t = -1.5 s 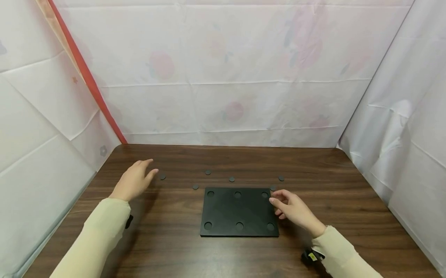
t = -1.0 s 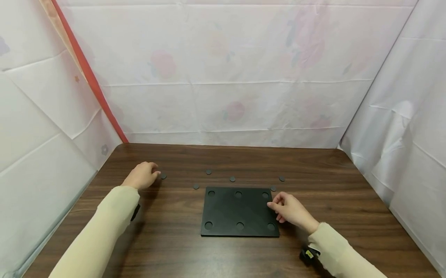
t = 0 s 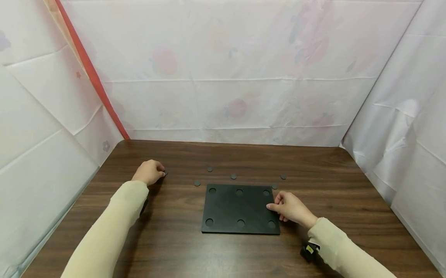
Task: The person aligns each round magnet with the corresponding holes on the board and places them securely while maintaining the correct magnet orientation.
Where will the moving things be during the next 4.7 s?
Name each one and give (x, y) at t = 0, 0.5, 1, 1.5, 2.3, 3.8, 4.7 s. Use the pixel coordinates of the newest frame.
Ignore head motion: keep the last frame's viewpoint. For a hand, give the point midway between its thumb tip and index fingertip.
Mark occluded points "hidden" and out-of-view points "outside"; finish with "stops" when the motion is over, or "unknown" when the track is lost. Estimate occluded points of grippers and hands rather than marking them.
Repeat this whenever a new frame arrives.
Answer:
round dark gray magnet: (165, 174) (165, 173) (165, 173) (164, 174) (196, 177) (213, 189) (212, 190)
left hand: (157, 172) (157, 174) (156, 174) (154, 174) (186, 176) (204, 190) (204, 190)

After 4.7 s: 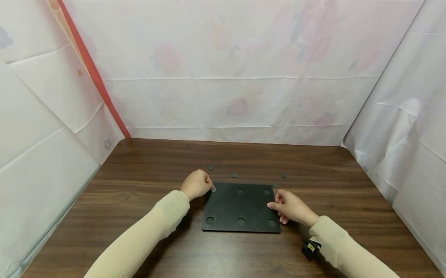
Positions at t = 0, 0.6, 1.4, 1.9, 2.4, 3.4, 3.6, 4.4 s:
left hand: (204, 189) (206, 190) (189, 172) (189, 179) stops

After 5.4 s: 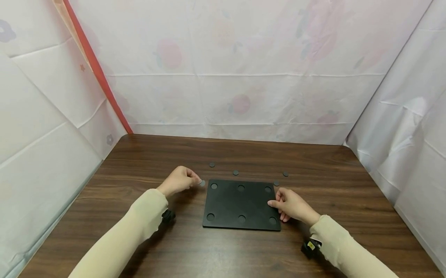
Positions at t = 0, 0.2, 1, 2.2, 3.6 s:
round dark gray magnet: (202, 183) (205, 190) (210, 214) stops
left hand: (193, 183) (196, 189) (203, 212) (203, 216) unknown

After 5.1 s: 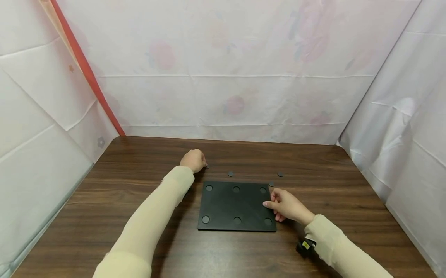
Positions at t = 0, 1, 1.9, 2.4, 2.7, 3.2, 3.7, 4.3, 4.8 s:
round dark gray magnet: (206, 166) (207, 167) (208, 165) (219, 166) (230, 176) (238, 186) stops
left hand: (200, 166) (200, 168) (201, 165) (211, 166) (223, 175) (229, 186) (230, 188) (230, 188) (227, 176)

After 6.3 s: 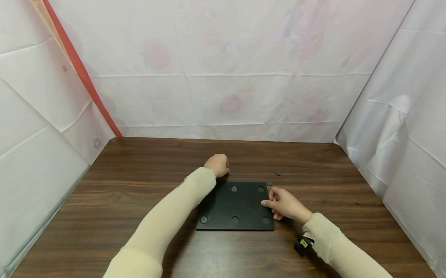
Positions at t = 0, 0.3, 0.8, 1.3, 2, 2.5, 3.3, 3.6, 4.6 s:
round dark gray magnet: (228, 173) (228, 173) (228, 173) (228, 173) (229, 173) (229, 172) (232, 178) (236, 187) (236, 218)
left hand: (223, 171) (223, 172) (223, 172) (224, 174) (220, 173) (216, 170) (224, 177) (228, 186) (229, 218)

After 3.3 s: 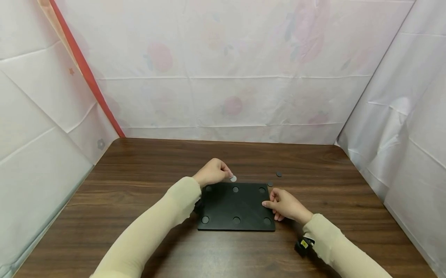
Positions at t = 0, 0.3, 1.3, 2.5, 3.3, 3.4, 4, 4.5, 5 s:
round dark gray magnet: (233, 178) (237, 188) (237, 218) stops
left hand: (225, 177) (229, 187) (230, 217) (229, 218) (211, 191) (206, 189) (192, 188) (191, 191) (193, 203)

